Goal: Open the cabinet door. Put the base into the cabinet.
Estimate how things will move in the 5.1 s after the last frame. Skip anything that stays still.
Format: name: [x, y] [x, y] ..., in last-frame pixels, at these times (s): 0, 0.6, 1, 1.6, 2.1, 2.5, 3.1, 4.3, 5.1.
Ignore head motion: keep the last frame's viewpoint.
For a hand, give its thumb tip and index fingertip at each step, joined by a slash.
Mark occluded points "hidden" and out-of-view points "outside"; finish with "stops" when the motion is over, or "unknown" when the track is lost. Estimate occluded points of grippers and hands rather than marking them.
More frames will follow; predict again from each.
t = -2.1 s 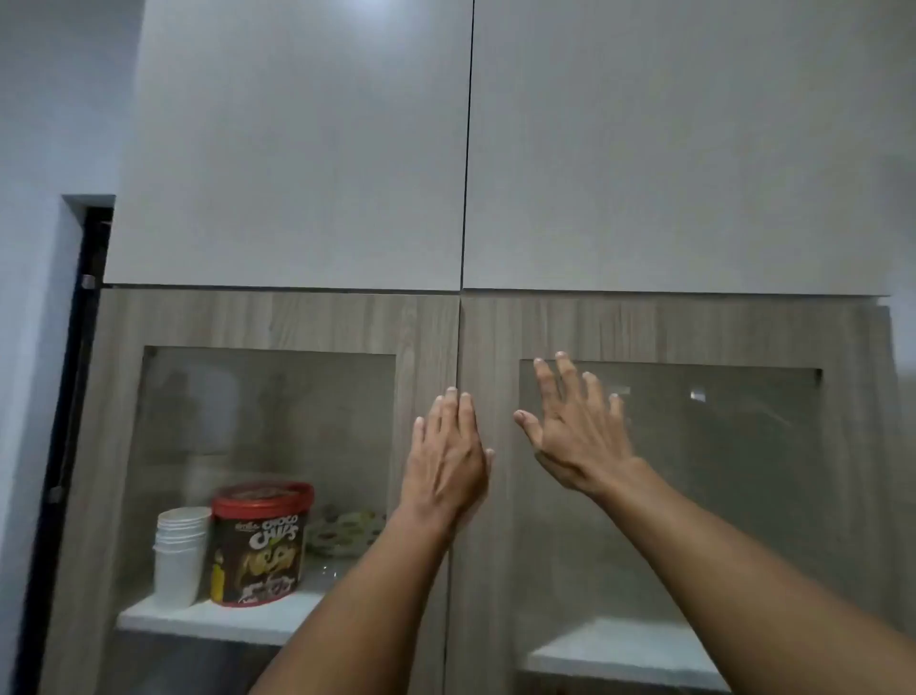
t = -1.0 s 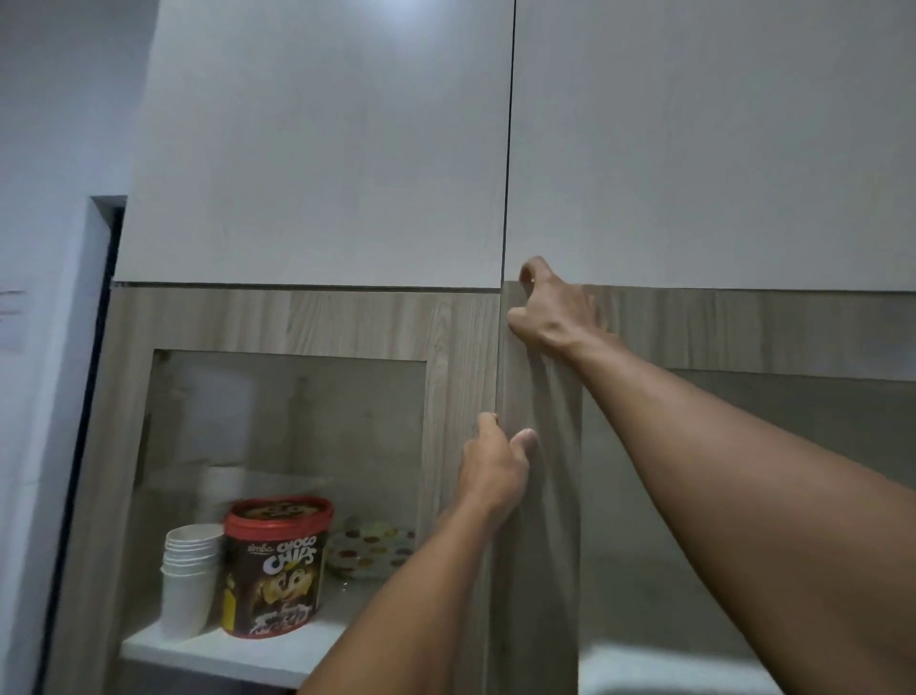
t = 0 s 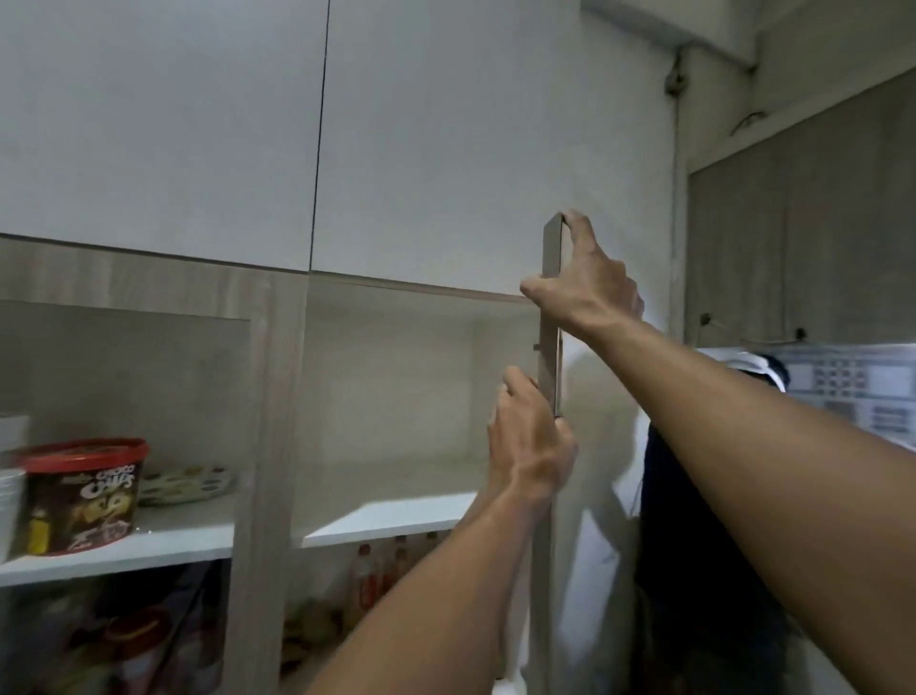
wooden cabinet door with glass panel: [551, 459] [718, 469] [757, 471] [778, 506] [758, 544] stops
left hand: [555, 410]/[533, 389] [911, 466]/[787, 415] outside/[872, 414] [860, 482]/[814, 423] [521, 523]/[481, 457] [159, 634]/[106, 560] outside outside outside
right hand: [535, 275]/[565, 210] [829, 312]/[836, 325] outside outside [564, 478]/[566, 456] [228, 572]/[243, 538] outside outside outside

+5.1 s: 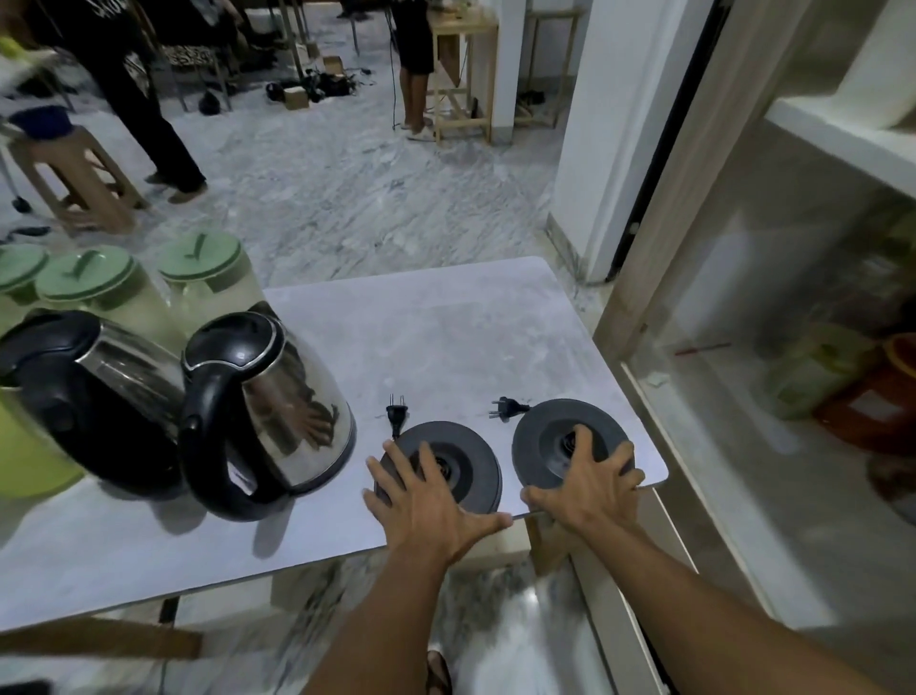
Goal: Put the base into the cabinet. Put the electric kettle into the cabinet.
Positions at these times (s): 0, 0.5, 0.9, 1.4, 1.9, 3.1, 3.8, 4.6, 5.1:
round black kettle base: [444, 471] [442, 466] [458, 346] [683, 214] hidden hidden hidden hidden hidden
round black kettle base: [572, 447] [567, 435] [635, 350] outside hidden hidden hidden hidden hidden
left hand: [509, 509]/[417, 440] [491, 518]/[438, 449] [521, 420]/[451, 317] [745, 422]/[713, 157] unknown
right hand: [525, 492]/[579, 429] [523, 482]/[571, 421] [566, 397]/[643, 321] outside unknown

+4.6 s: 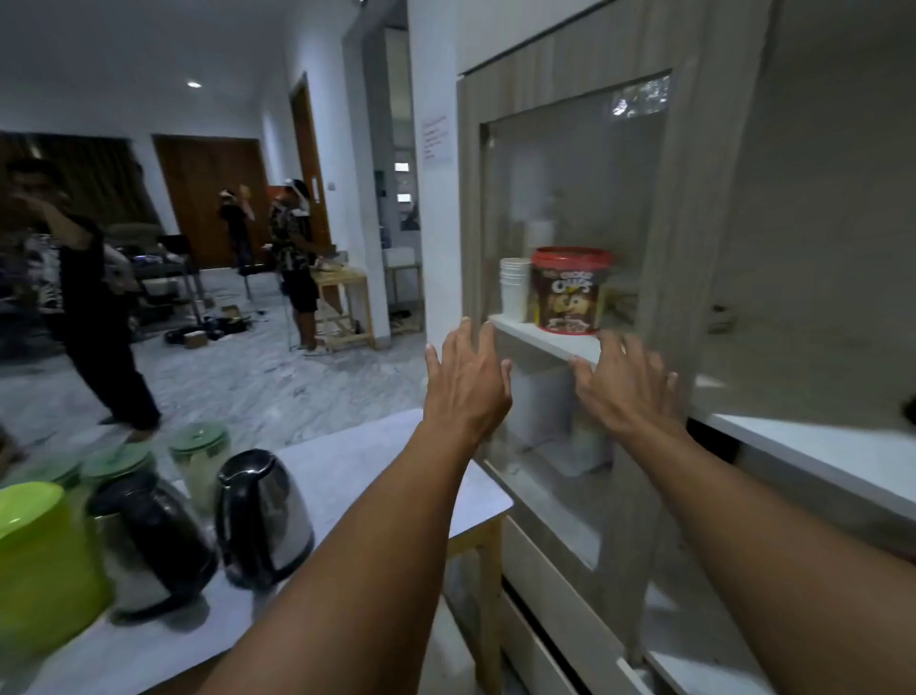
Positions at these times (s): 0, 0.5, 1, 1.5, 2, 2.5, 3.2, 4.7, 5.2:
steel electric kettle with black handle: [150, 545] [150, 545] [137, 535] [144, 539] [200, 445] [513, 361] outside outside outside
steel electric kettle with black handle: [262, 519] [262, 519] [248, 512] [260, 519] [344, 484] [733, 441] outside outside outside
left hand: [506, 358]/[486, 320] [90, 471]/[84, 441] [134, 502]/[116, 519] [152, 505]/[147, 526] [194, 404]/[192, 413] [504, 272]/[518, 309] outside outside outside
right hand: [574, 355]/[599, 341] [184, 471]/[223, 452] [206, 502]/[251, 491] [232, 502]/[247, 507] [311, 427]/[334, 445] [732, 331]/[758, 375] outside outside outside

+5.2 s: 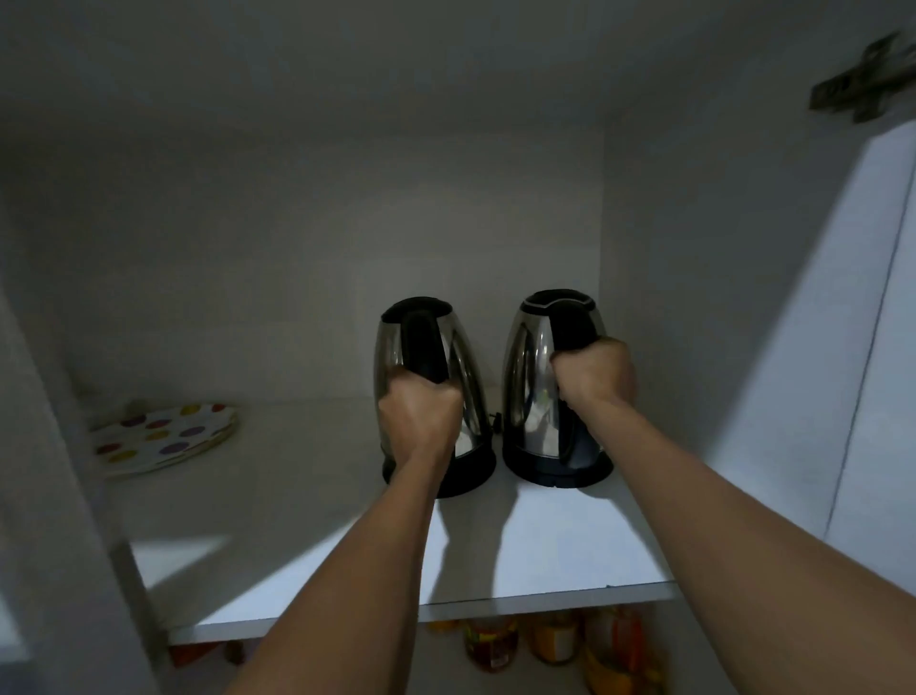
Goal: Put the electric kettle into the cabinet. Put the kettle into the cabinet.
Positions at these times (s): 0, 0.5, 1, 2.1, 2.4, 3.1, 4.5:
round black kettle base: [451, 481] [431, 469] [442, 428] [434, 423] stops
round black kettle base: [558, 473] [539, 467] [521, 425] [526, 410] stops
steel electric kettle with black handle: [432, 391] [425, 385] [430, 359] [406, 335] stops
steel electric kettle with black handle: [557, 384] [549, 381] [527, 356] [522, 346] stops
left hand: [445, 372]/[431, 382] [454, 435]/[439, 439] [449, 404]/[434, 393] [361, 490]/[298, 429] outside unknown
right hand: [561, 357]/[566, 357] [528, 437]/[565, 426] [522, 400]/[545, 383] [467, 485]/[498, 442] outside/[118, 519] unknown

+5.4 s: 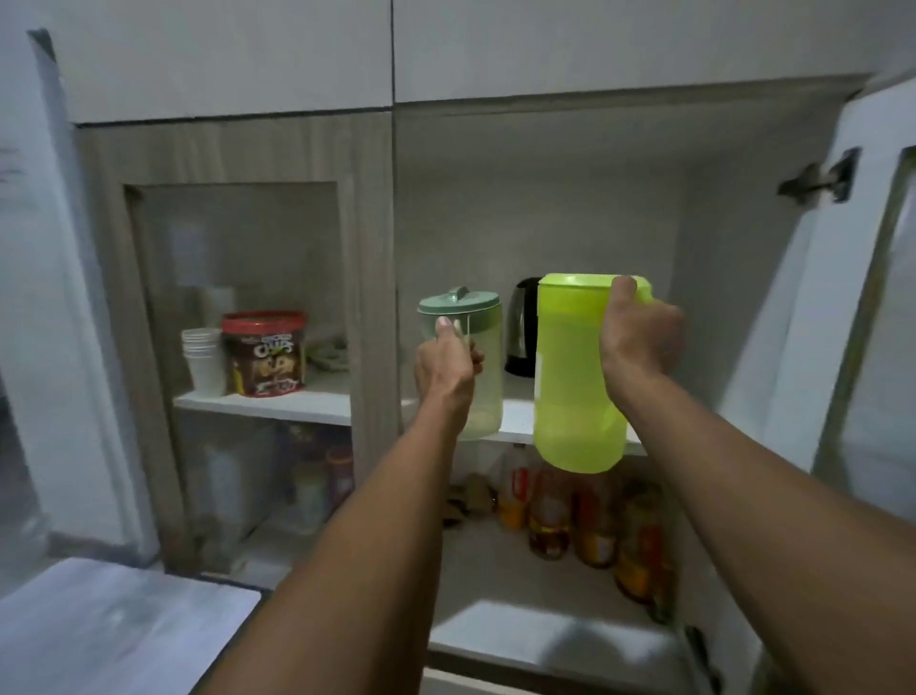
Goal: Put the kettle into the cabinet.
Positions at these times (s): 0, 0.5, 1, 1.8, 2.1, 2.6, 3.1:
large lime-yellow plastic pitcher: [584, 373] [516, 350] [480, 325] stops
small clear pitcher with green lid: [462, 363] [444, 348] [435, 333] [440, 324] stops
left hand: [439, 318]/[476, 341] [439, 323]/[448, 343] [430, 312]/[419, 323] [431, 302]/[417, 316] [437, 304]/[424, 304] [457, 325]/[435, 306] [247, 364]/[214, 338]
right hand: [630, 276]/[625, 315] [538, 284]/[535, 312] [491, 281]/[497, 298] [483, 279]/[494, 294] [484, 288]/[505, 292] [490, 323]/[504, 321] [304, 368]/[318, 359]

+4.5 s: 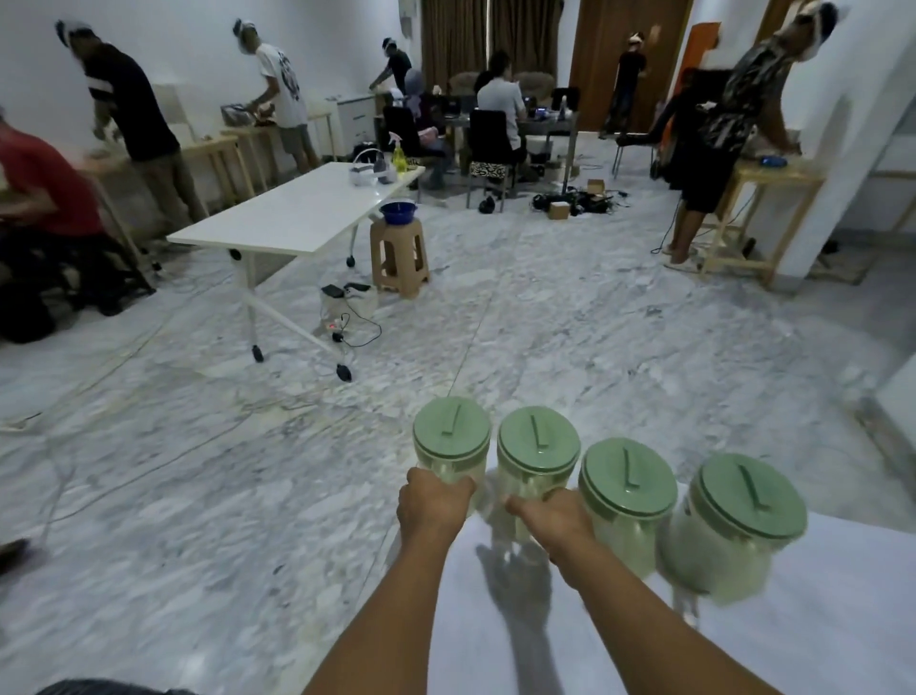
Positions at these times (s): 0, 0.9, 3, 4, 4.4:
small clear pitcher with green lid: [452, 451] [663, 395] hidden hidden hidden
left hand: [469, 477]/[431, 483] [747, 297]/[743, 360] unknown
right hand: [500, 499]/[517, 509] outside unknown

